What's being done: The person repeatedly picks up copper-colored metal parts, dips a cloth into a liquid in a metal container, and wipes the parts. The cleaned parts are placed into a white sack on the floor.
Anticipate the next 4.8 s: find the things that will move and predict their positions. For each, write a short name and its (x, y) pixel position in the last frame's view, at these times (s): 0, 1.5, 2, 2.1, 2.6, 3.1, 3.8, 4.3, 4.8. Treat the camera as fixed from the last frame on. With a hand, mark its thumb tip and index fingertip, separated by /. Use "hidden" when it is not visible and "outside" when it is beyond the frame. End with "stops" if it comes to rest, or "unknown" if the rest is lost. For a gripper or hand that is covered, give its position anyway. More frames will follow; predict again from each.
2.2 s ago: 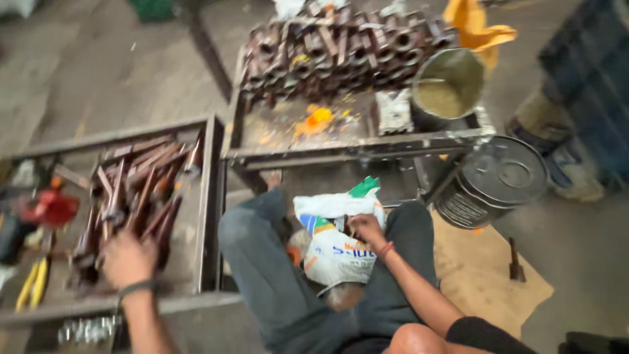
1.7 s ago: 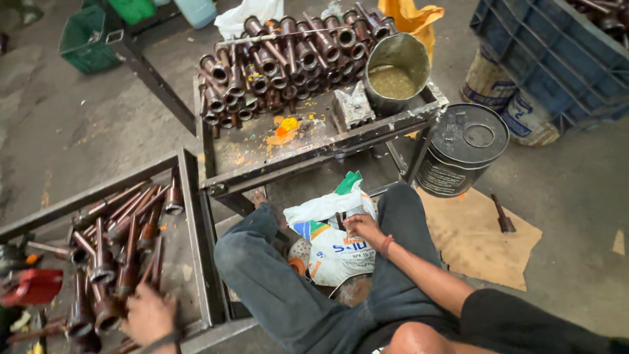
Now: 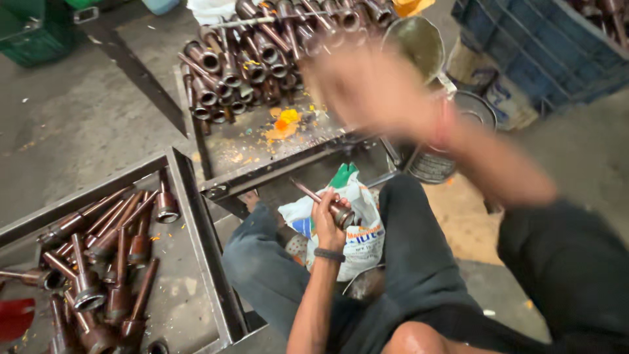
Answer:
copper-colored metal part with flared end: (326, 204) (320, 209) (311, 209) (311, 211) (311, 210) (315, 210) (320, 197) (322, 207) (317, 207)
small pale wiping cloth: hidden hidden (340, 203) (335, 213) (336, 216) (338, 217) (351, 210) (348, 214) (344, 218)
left hand: (328, 191)/(328, 196) (323, 197)/(323, 200) (309, 195)/(312, 201) (310, 196)/(314, 202) (313, 197)/(309, 201) (306, 191)/(314, 199) (331, 191)/(322, 181) (327, 192)/(326, 197) (324, 193)/(322, 198)
right hand: (323, 95)/(323, 90) (453, 66)/(440, 51) (341, 202)/(335, 200) (338, 215)/(335, 212) (338, 222)/(338, 221) (338, 223)/(337, 222) (355, 211)/(353, 208) (351, 218)/(349, 213) (346, 221)/(345, 220)

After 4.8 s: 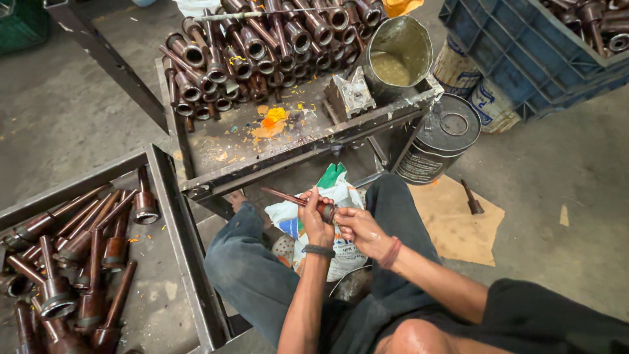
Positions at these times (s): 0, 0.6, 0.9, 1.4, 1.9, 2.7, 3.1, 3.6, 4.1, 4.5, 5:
small pale wiping cloth: (334, 214) (338, 215) (337, 220) (340, 214) (345, 216) (341, 214) (326, 203) (329, 205) (333, 206) stops
left hand: (313, 189)/(312, 195) (316, 189)/(317, 197) (314, 190)/(314, 198) (315, 188)/(322, 195) (316, 188)/(320, 194) (298, 184)/(306, 196) (302, 186)/(304, 197) (306, 186)/(306, 197) (326, 192)/(320, 192) (322, 190)/(318, 195) (321, 193)/(312, 198)
right hand: (336, 218)/(334, 216) (341, 220)/(339, 219) (339, 225)/(337, 225) (345, 217)/(342, 218) (347, 218)/(346, 222) (344, 212)/(348, 215) (325, 199)/(326, 198) (328, 212)/(327, 211) (337, 195)/(336, 196) (340, 211)/(337, 205) (339, 208)/(333, 208)

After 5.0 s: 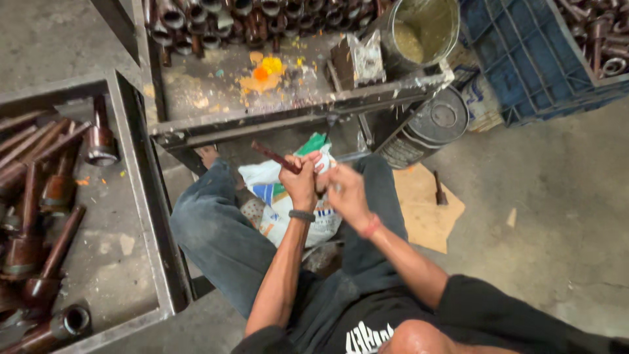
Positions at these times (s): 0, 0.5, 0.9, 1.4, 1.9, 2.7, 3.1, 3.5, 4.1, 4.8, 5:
copper-colored metal part with flared end: (292, 168) (291, 170) (298, 164) (291, 161) (293, 163) (300, 174) (290, 169) (314, 183) (206, 272) (71, 235) (35, 240)
small pale wiping cloth: (325, 176) (326, 173) (329, 170) (324, 185) (325, 184) (326, 182) (314, 194) (343, 190) (320, 206) (318, 206) (318, 201)
left hand: (310, 162)/(301, 166) (307, 161)/(296, 165) (310, 162)/(300, 155) (315, 159)/(301, 154) (317, 159)/(303, 158) (301, 162)/(300, 163) (299, 156)/(294, 164) (314, 169)/(305, 171) (194, 251)/(202, 251) (72, 224)/(71, 230) (62, 242)/(4, 249)
right hand: (329, 181)/(323, 180) (328, 175)/(323, 170) (331, 170)/(328, 169) (323, 186)/(321, 182) (325, 186)/(320, 185) (330, 184)/(324, 179) (323, 195)/(320, 194) (346, 182)/(343, 186) (320, 201)/(316, 201) stops

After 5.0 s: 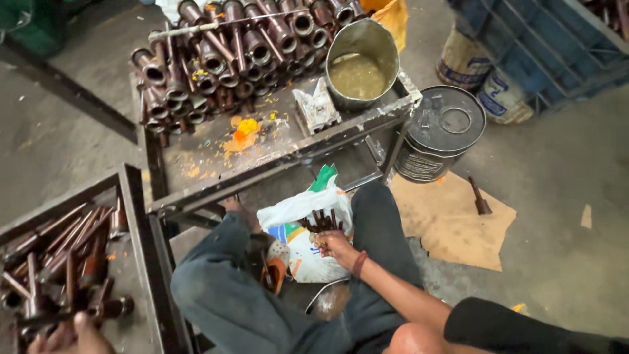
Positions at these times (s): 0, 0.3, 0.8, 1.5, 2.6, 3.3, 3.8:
copper-colored metal part with flared end: (54, 321) (90, 305) (90, 305) hidden (303, 212) (313, 224) hidden
small pale wiping cloth: (316, 239) (321, 238) (326, 237) (321, 241) (348, 217) (343, 219) (335, 219)
left hand: (80, 318)/(36, 329) (196, 208)/(170, 203) (254, 70)/(227, 55) (87, 258)/(53, 261) (304, 203)/(301, 203) (319, 219)/(316, 220) (64, 318)/(55, 330)
right hand: (318, 237)/(316, 240) (322, 234)/(322, 239) (324, 232)/(324, 239) (321, 232)/(318, 234) (346, 211)/(344, 214) (342, 213)/(339, 215) (335, 218)/(331, 218)

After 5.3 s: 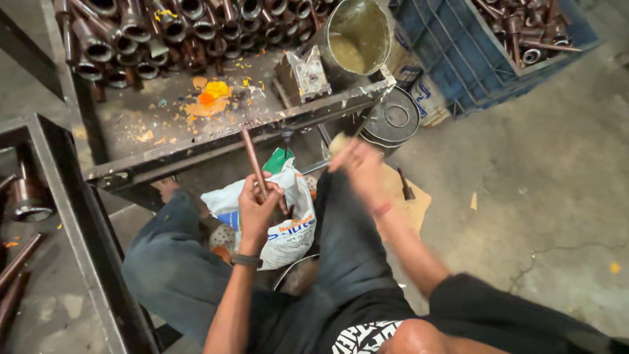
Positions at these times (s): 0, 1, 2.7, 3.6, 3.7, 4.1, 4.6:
copper-colored metal part with flared end: (259, 179) (275, 187) (280, 185) (282, 183) (284, 179) (285, 187) (284, 199)
small pale wiping cloth: (339, 146) hidden hidden hidden hidden hidden (358, 61)
left hand: (280, 189)/(269, 175) (290, 196)/(282, 187) (294, 195)/(285, 189) (295, 195)/(286, 189) (296, 189)/(289, 186) (298, 196)/(290, 191) (294, 193)/(294, 196)
right hand: (341, 159)/(339, 162) (352, 54)/(351, 51) (351, 12)/(355, 11) (358, 20)/(364, 16) (364, 14)/(372, 9) (384, 5)/(390, 10) (365, 66)/(356, 58)

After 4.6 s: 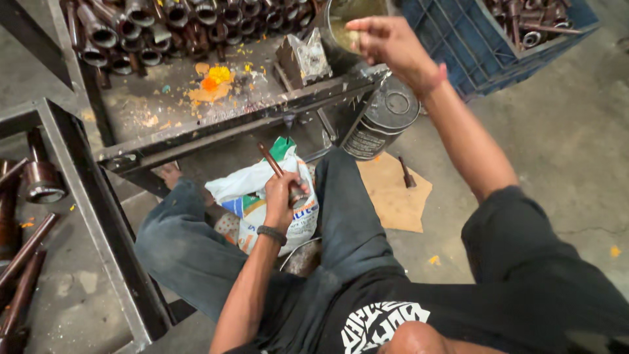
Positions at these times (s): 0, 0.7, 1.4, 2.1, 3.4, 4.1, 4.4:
copper-colored metal part with flared end: (284, 179) (263, 183) (248, 183) (242, 183) (240, 187) (245, 166) (243, 185)
small pale wiping cloth: (353, 40) (295, 184) (285, 195) (284, 197) (282, 191) (284, 179) (280, 192)
left hand: (294, 173)/(294, 176) (264, 174)/(269, 178) (260, 170)/(254, 179) (234, 167)/(250, 171) (230, 164)/(245, 177) (246, 160)/(254, 159) (236, 163)/(249, 173)
right hand: (360, 45)/(350, 37) (298, 191)/(293, 188) (284, 194)/(284, 193) (282, 198)/(286, 203) (283, 193)/(282, 193) (285, 184)/(284, 184) (278, 192)/(280, 195)

